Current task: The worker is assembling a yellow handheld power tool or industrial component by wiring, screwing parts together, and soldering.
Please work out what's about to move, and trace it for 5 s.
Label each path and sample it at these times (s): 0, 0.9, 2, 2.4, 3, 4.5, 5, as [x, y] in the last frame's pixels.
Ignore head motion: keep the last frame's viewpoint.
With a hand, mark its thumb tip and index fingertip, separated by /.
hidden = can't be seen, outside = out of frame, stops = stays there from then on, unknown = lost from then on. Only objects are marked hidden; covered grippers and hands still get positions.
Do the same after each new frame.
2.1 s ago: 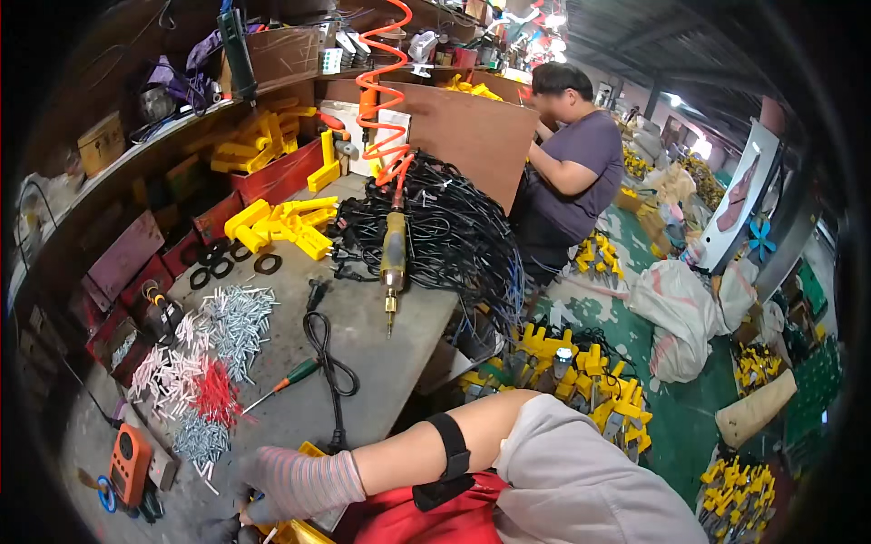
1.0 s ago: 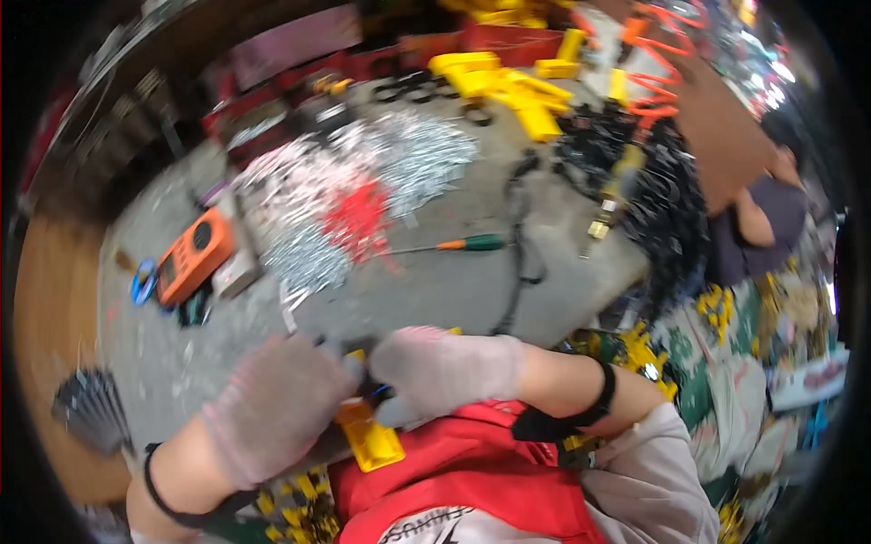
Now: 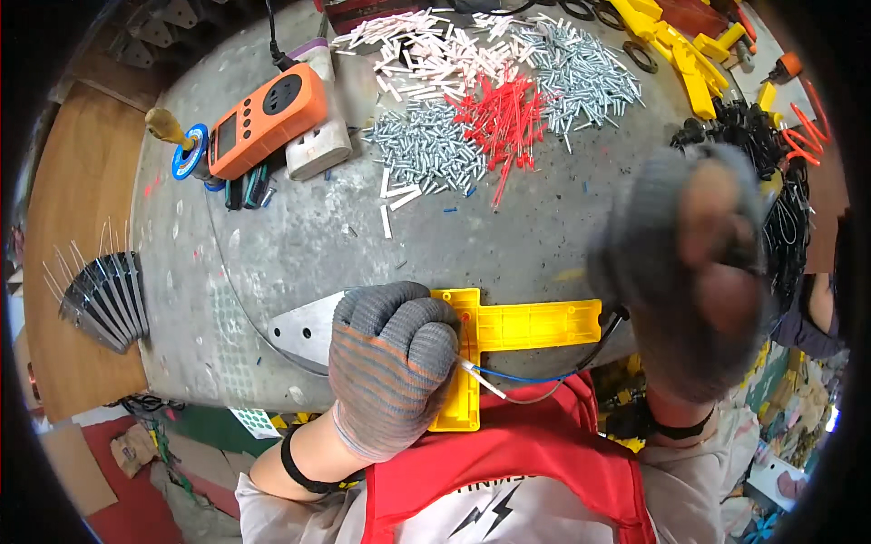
yellow tool body with metal heating plate: [459, 330] hidden [447, 322] [449, 316] [437, 315] hidden hidden
black power cord with plug: [615, 320] [615, 320] [615, 320] [673, 273] [676, 244] [643, 262] [643, 262]
bunch of yellow plastic housing shells: hidden hidden hidden hidden hidden outside [703, 50]
left hand: [435, 353]/[445, 341] [547, 339]/[553, 306] [504, 442]/[516, 367] [471, 384]/[489, 336] [447, 369]/[479, 310] [460, 363]/[492, 325] [462, 362]/[491, 322]
right hand: [704, 284]/[662, 239] [399, 427]/[359, 340] [677, 301]/[653, 250] [625, 346]/[627, 322] [604, 328]/[602, 303] unknown

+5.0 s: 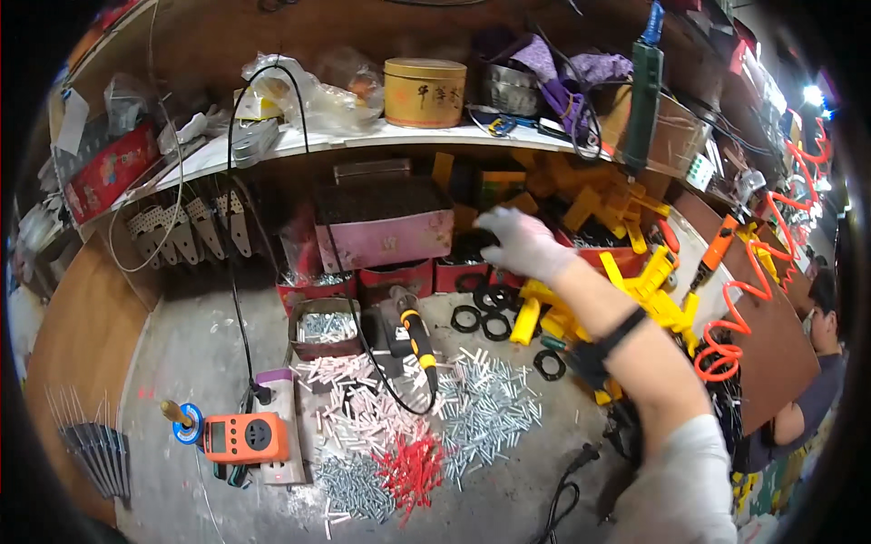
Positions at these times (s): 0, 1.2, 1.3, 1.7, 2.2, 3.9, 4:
yellow plastic housing cover: hidden hidden hidden [544, 233] [611, 485] outside outside
right hand: [489, 256]/[486, 232] [517, 253]/[528, 245] [515, 246]/[528, 239] [585, 246]/[580, 260] outside/[532, 504] [383, 495]/[372, 480] [379, 494]/[372, 480]

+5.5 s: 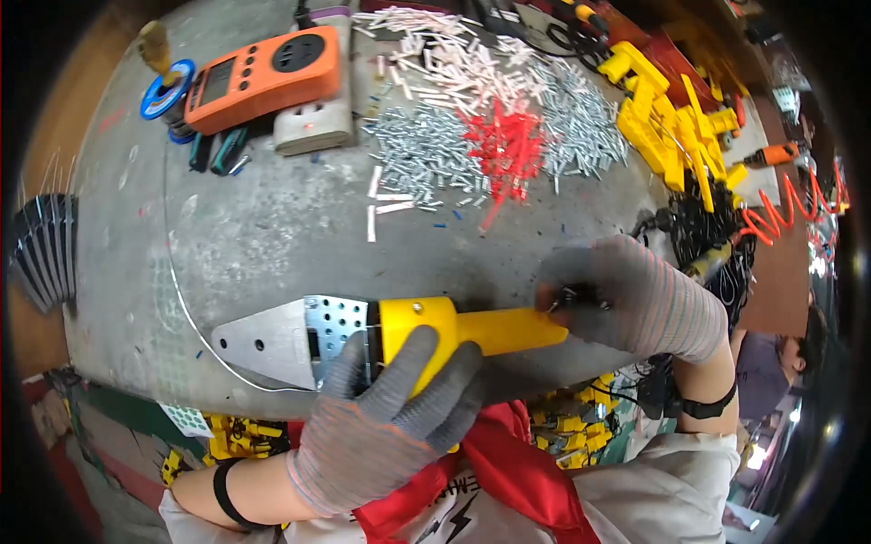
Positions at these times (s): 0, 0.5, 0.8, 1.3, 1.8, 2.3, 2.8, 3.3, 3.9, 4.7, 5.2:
yellow tool body with metal heating plate: [392, 335] [380, 327] [390, 319] [377, 311] [370, 310] [386, 318] [405, 310] [398, 309] [382, 308] [369, 304] [430, 303]
yellow plastic housing cover: [429, 337] [415, 331] [423, 322] [408, 316] [400, 317] [414, 325] [426, 321] [426, 322] [406, 315] [388, 314] [459, 300]
handful of short silver screws: [561, 299] [562, 299] [563, 284] [553, 271] [549, 296] [509, 368] [465, 435] [554, 393] hidden hidden hidden
left hand: [437, 421]/[454, 397] [428, 430]/[457, 389] [427, 435]/[464, 387] [453, 442]/[461, 378] [463, 450]/[453, 380] [421, 201]/[423, 195] [363, 339]/[371, 322] [396, 456]/[406, 441] [434, 437]/[447, 387] [436, 447]/[430, 380] [478, 365]/[530, 311]
right hand: [569, 318]/[554, 304] [555, 316]/[548, 304] [552, 311]/[552, 310] [540, 297]/[539, 290] [556, 308]/[543, 294] [584, 357]/[586, 343] [460, 444]/[467, 432] [563, 402]/[556, 388] [538, 347]/[546, 346] [491, 394]/[497, 384] [679, 259]/[710, 262]

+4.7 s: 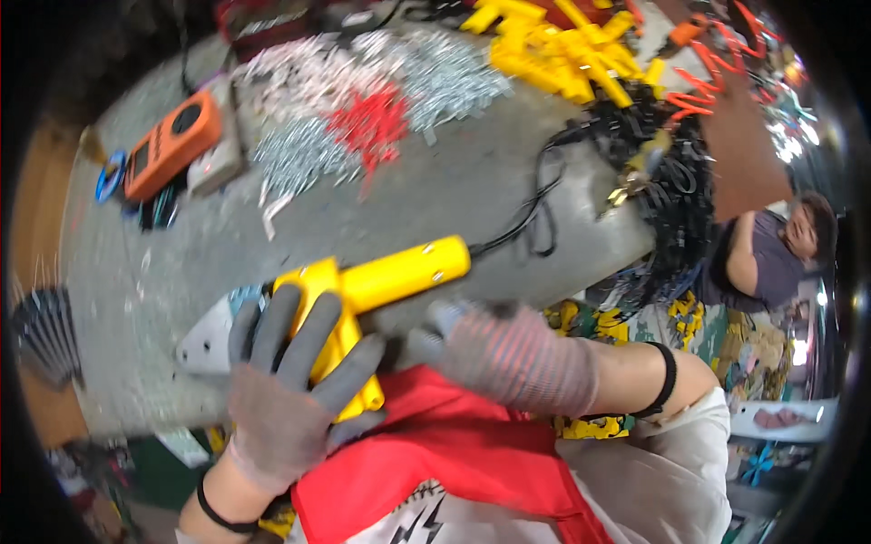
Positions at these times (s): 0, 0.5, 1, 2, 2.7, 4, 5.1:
yellow tool body with metal heating plate: [306, 302] [368, 285] [360, 307] [334, 312] [335, 310] [356, 227] [364, 224]
yellow plastic housing cover: [324, 306] [393, 274] [386, 287] [348, 306] [347, 302] [376, 219] [385, 219]
pneumatic screwdriver on orange coiled hose: [642, 163] [645, 167] [670, 184] [566, 179] [581, 241] [249, 514] [422, 465]
left hand: [389, 418]/[359, 349] [395, 320]/[412, 248] [413, 294]/[421, 248] [445, 297]/[428, 267] [444, 291]/[426, 273] [361, 334]/[375, 290] [401, 354]/[397, 298]
right hand: [437, 354]/[439, 342] [613, 167]/[651, 159] [679, 185]/[650, 146] [597, 206]/[528, 130] [594, 278]/[543, 174] outside/[217, 407] outside/[400, 354]

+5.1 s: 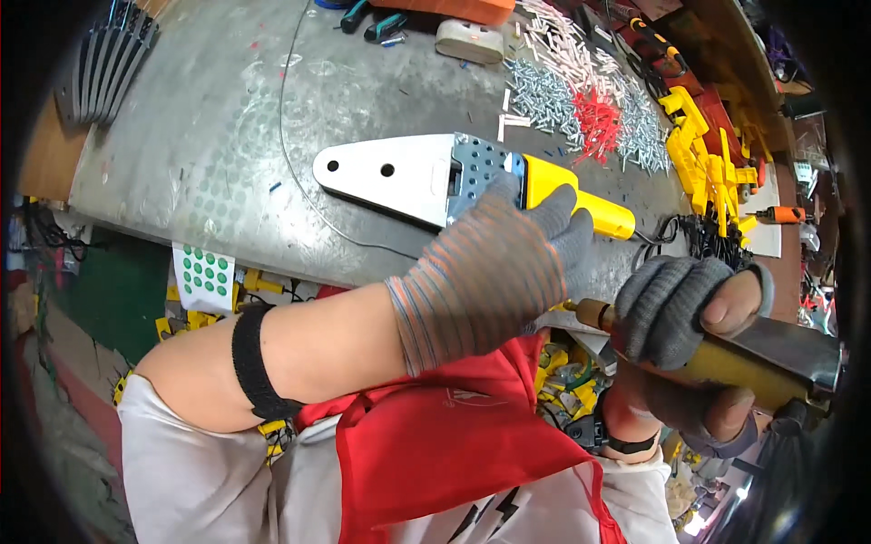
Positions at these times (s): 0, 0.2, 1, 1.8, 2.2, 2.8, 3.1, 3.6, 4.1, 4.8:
yellow tool body with metal heating plate: [539, 185] [523, 191] [700, 195] [552, 234] [520, 264] [506, 269] [514, 271] [513, 270] [513, 233] [502, 274]
black power cord with plug: [660, 237] [660, 237] hidden [329, 189] [292, 252] hidden hidden hidden hidden hidden
yellow plastic housing cover: [558, 193] [543, 197] [714, 198] [545, 225] [517, 254] hidden hidden hidden hidden hidden
pneumatic screwdriver on orange coiled hose: [714, 354] [745, 347] [696, 293] stops
few long silver screws: hidden hidden hidden [661, 179] [606, 285] [608, 283] [609, 283] hidden hidden [572, 298]
left hand: [533, 306]/[562, 259] [534, 298]/[553, 258] [769, 91]/outside [491, 157]/[431, 169] [433, 306]/[396, 337] [550, 319]/[597, 204] [551, 338]/[599, 208] [551, 318]/[606, 220] [537, 303]/[588, 213] [547, 320]/[598, 225]
right hand: [742, 405]/[716, 288] [764, 418]/[762, 269] [685, 207]/[687, 206] [668, 177]/[662, 174] [611, 296]/[616, 286] [560, 273]/[569, 250] [585, 283]/[595, 260] [572, 315]/[578, 297] [537, 310]/[544, 287] [566, 302]/[579, 269]

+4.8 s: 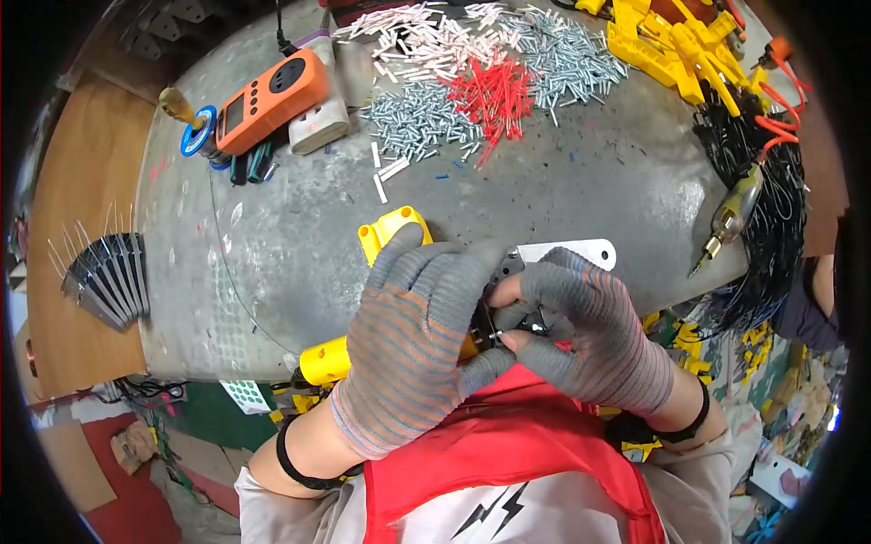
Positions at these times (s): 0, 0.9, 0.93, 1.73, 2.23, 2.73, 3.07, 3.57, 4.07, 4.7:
yellow tool body with metal heating plate: [442, 326] [429, 305] [433, 301] [426, 307] [442, 329] [440, 327] [438, 323] [435, 318] stops
pneumatic screwdriver on orange coiled hose: [734, 215] [734, 215] [741, 205] [637, 213] [635, 243] [635, 256] [620, 255] [640, 277] [646, 273] [635, 284]
left hand: [511, 352]/[500, 245] [483, 323]/[482, 264] [482, 321]/[484, 261] [464, 321]/[469, 266] [484, 324]/[495, 267] [486, 324]/[498, 264] [499, 322]/[491, 255] [513, 346]/[512, 293] [513, 354]/[522, 281] [532, 349]/[509, 269]
right hand: [518, 332]/[505, 300] [701, 221]/[715, 192] [717, 224]/[732, 202] [685, 187]/[638, 160] [688, 205]/[651, 179] [692, 216]/[653, 194] [669, 213]/[633, 194] [700, 231]/[656, 205] [698, 232]/[657, 204] [688, 236]/[646, 218]

